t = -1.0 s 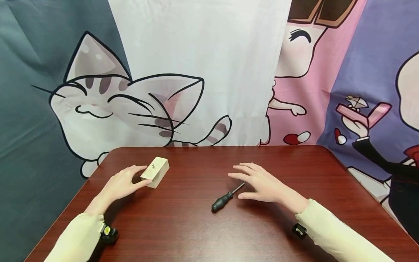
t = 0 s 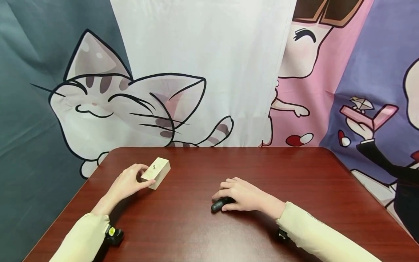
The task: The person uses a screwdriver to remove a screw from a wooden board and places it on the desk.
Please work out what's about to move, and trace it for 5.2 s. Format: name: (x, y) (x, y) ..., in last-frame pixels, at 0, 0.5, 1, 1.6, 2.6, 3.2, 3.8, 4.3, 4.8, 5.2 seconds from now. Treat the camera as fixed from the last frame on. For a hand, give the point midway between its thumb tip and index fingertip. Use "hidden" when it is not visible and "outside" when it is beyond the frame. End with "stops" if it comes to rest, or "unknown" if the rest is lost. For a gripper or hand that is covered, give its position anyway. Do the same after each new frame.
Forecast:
pale wooden block: (156, 172) (157, 173) (157, 173) (160, 173) (173, 175) (181, 176) (192, 179) (198, 180) (206, 186) (213, 191)
black-handled screwdriver: (227, 201) (226, 201) (226, 201) (227, 196) (229, 187) (230, 183) (230, 176) (231, 171) (230, 162) (229, 162)
small metal screw: (154, 167) (155, 168) (155, 168) (158, 168) (170, 170) (179, 170) (190, 173) (197, 175) (205, 181) (211, 186)
left hand: (150, 177) (150, 177) (149, 177) (152, 178) (163, 179) (169, 179) (179, 181) (185, 183) (193, 187) (199, 192)
right hand: (217, 207) (217, 208) (218, 208) (217, 203) (219, 189) (222, 181) (224, 171) (229, 161) (231, 153) (232, 153)

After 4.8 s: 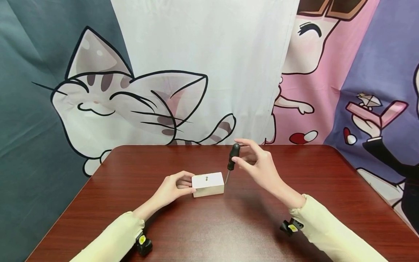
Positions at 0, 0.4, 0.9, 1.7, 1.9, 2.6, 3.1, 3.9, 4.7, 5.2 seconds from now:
pale wooden block: (208, 184) (215, 190) (219, 195) (221, 198) (224, 200) (226, 201) stops
black-handled screwdriver: (232, 161) (231, 160) (231, 165) (232, 171) (233, 171) (234, 171) (236, 172) stops
small metal screw: (207, 179) (213, 185) (217, 189) (220, 193) (223, 194) (225, 194) stops
left hand: (195, 185) (201, 190) (205, 194) (208, 198) (210, 199) (212, 199) stops
right hand: (233, 151) (234, 151) (235, 156) (235, 163) (234, 161) (233, 159) (238, 162) stops

